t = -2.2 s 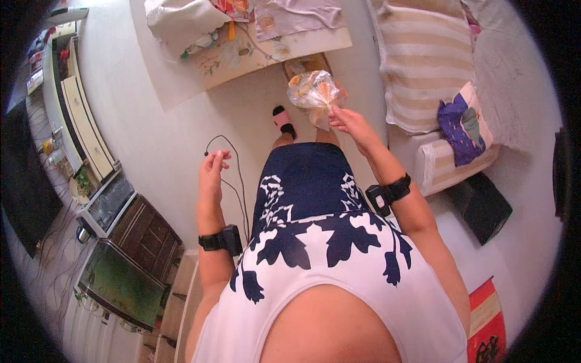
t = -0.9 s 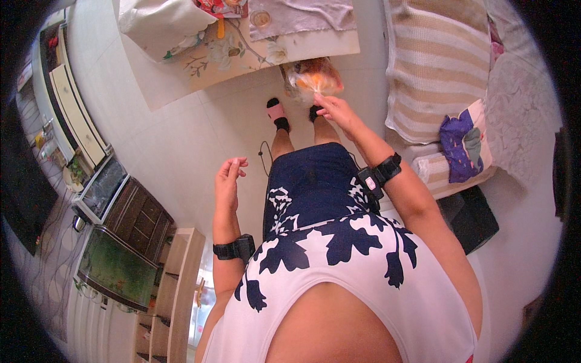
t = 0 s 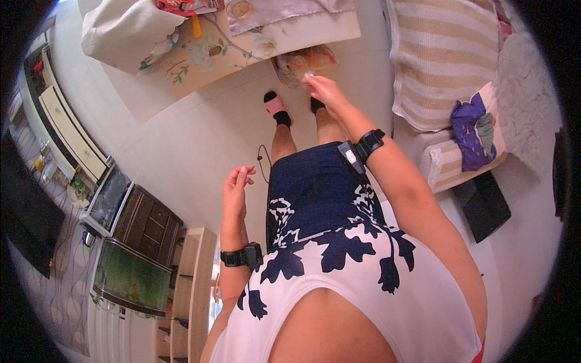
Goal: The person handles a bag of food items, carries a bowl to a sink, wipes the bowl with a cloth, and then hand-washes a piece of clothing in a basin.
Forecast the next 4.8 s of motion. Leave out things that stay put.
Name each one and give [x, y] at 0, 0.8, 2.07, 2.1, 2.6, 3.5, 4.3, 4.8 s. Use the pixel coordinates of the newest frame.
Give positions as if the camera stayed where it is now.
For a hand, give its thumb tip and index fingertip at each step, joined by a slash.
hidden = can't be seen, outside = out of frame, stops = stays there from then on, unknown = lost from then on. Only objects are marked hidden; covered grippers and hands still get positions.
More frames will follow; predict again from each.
clear plastic bag of food scraps: [307, 64] [307, 73] [314, 75] [314, 75] [312, 78] [305, 103] [303, 116] [303, 111]
cream plastic waste bin: [298, 67] [298, 67] [298, 67] [298, 67] [338, 64] [322, 82] [316, 92] [316, 87]
brown bin rim ring: [300, 66] [300, 66] [300, 66] [300, 66] [335, 67] [319, 91] [313, 103] [313, 96]
left hand: [243, 168]/[252, 168] [255, 151]/[262, 153] [270, 74]/[270, 70] [271, 74]/[270, 71] [275, 73]/[271, 70] [275, 114]/[272, 113] [274, 122]/[273, 124] [274, 115]/[271, 117]
right hand: [307, 76]/[304, 81] [305, 91]/[312, 91] [343, 77]/[345, 73] [343, 76]/[346, 73] [341, 80]/[343, 78] [333, 102]/[339, 100] [331, 122]/[335, 117] [333, 111]/[332, 117]

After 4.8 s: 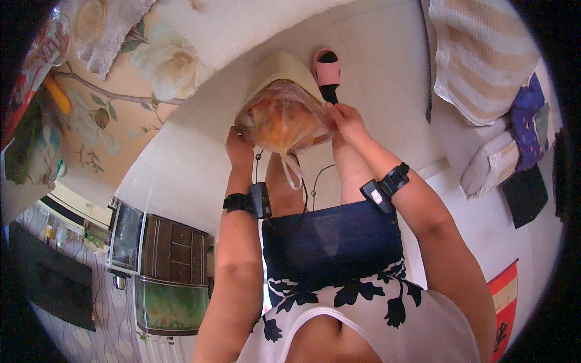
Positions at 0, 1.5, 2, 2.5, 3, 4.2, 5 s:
clear plastic bag of food scraps: [283, 120] [281, 110] [273, 107] [272, 107] [276, 107] [251, 106] [247, 122]
cream plastic waste bin: [283, 100] [283, 97] [277, 100] [278, 99] [286, 96] [259, 90] [249, 98]
brown bin rim ring: [283, 116] [286, 104] [277, 103] [278, 102] [287, 98] [263, 95] [261, 111]
left hand: [247, 130]/[245, 133] [267, 141]/[268, 140] [249, 135]/[247, 133] [268, 137]/[271, 133] [282, 141]/[286, 145] [261, 134]/[261, 135] [248, 144]/[250, 149]
right hand: [327, 109]/[328, 117] [319, 124]/[320, 115] [312, 120]/[319, 117] [305, 126]/[313, 123] [324, 124]/[334, 135] [278, 83]/[284, 69] [274, 85]/[273, 80]

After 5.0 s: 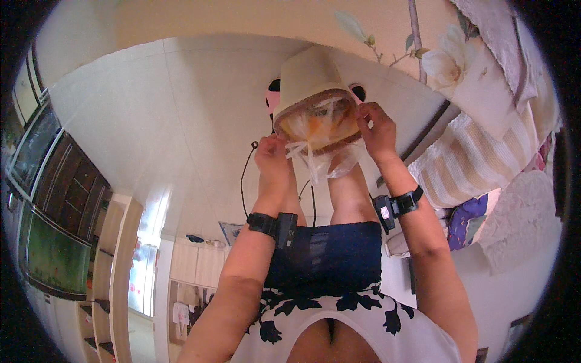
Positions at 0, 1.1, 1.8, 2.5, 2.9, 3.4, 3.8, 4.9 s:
clear plastic bag of food scraps: [318, 124] [321, 98] [313, 87] [325, 83] [317, 78] [321, 88] [311, 94] [288, 85]
cream plastic waste bin: [314, 102] [321, 91] [312, 83] [325, 80] [319, 82] [322, 90] [313, 93] [292, 81]
brown bin rim ring: [318, 121] [321, 95] [313, 84] [325, 82] [319, 81] [325, 94] [317, 98] [296, 97]
left hand: [282, 140]/[281, 145] [289, 112]/[288, 102] [275, 83]/[277, 81] [278, 80]/[279, 84] [267, 67]/[251, 68] [284, 66]/[279, 62] [269, 86]/[258, 85] [248, 108]/[238, 98]
right hand: [359, 116]/[362, 112] [364, 95]/[364, 90] [342, 57]/[348, 49] [368, 73]/[374, 67] [351, 102]/[357, 101] [359, 104]/[367, 104] [353, 109]/[361, 107] [315, 127]/[325, 119]

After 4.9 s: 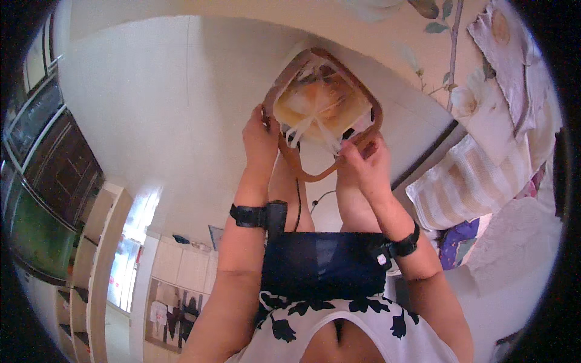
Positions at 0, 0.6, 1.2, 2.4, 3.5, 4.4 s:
clear plastic bag of food scraps: [318, 102] [297, 90] [297, 90] [297, 80] [203, 222] [198, 315]
cream plastic waste bin: [320, 98] [298, 88] [298, 88] [305, 84] [248, 161] [214, 271]
brown bin rim ring: [322, 114] [313, 101] [309, 109] [373, 75] [373, 75] hidden
left hand: [272, 118]/[264, 107] [267, 109]/[256, 95] [276, 116]/[262, 95] [315, 121]/[298, 85] [247, 244]/[207, 230] [209, 323]/[205, 317]
right hand: [342, 145]/[350, 138] [341, 75]/[345, 55] [331, 77]/[329, 62] [339, 112]/[339, 105] [291, 184]/[295, 163] [201, 282]/[205, 275]

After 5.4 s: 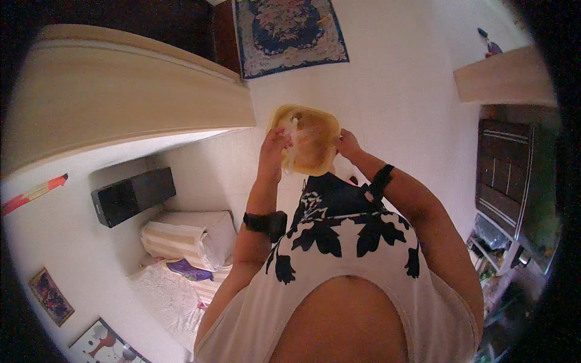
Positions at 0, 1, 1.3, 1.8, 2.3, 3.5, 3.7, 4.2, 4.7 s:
clear plastic bag of food scraps: [301, 138] [253, 40] [254, 49] [250, 71] [252, 80] [257, 58] hidden hidden hidden
cream plastic waste bin: [304, 139] [270, 61] [272, 71] [266, 95] [264, 99] [265, 100] [265, 100] hidden hidden
left hand: [286, 137]/[287, 131] [252, 48]/[250, 48] [252, 59]/[251, 59] [247, 80]/[246, 81] [249, 89]/[249, 90] [262, 66]/[263, 67] [277, 54]/[277, 56] [313, 7]/[315, 8] outside
right hand: [328, 141]/[334, 138] [279, 42]/[282, 44] [279, 54]/[282, 53] [273, 80]/[277, 78] [271, 84]/[276, 80] [381, 81]/[384, 82] [395, 78]/[397, 80] [427, 105]/[427, 108] [440, 96]/[439, 101]

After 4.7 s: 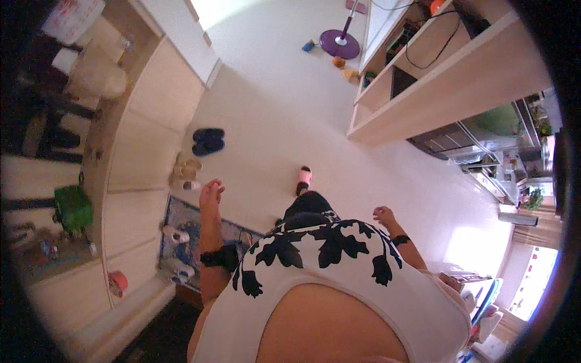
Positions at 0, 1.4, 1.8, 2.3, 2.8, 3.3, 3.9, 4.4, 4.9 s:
left hand: [213, 185]/[217, 183] [209, 5]/[210, 8] [195, 1]/[196, 3] outside [167, 1]/[167, 3] [150, 3]/[151, 5] outside outside outside
right hand: [374, 211]/[375, 211] [314, 24]/[315, 26] [297, 13]/[298, 15] outside outside outside outside outside outside

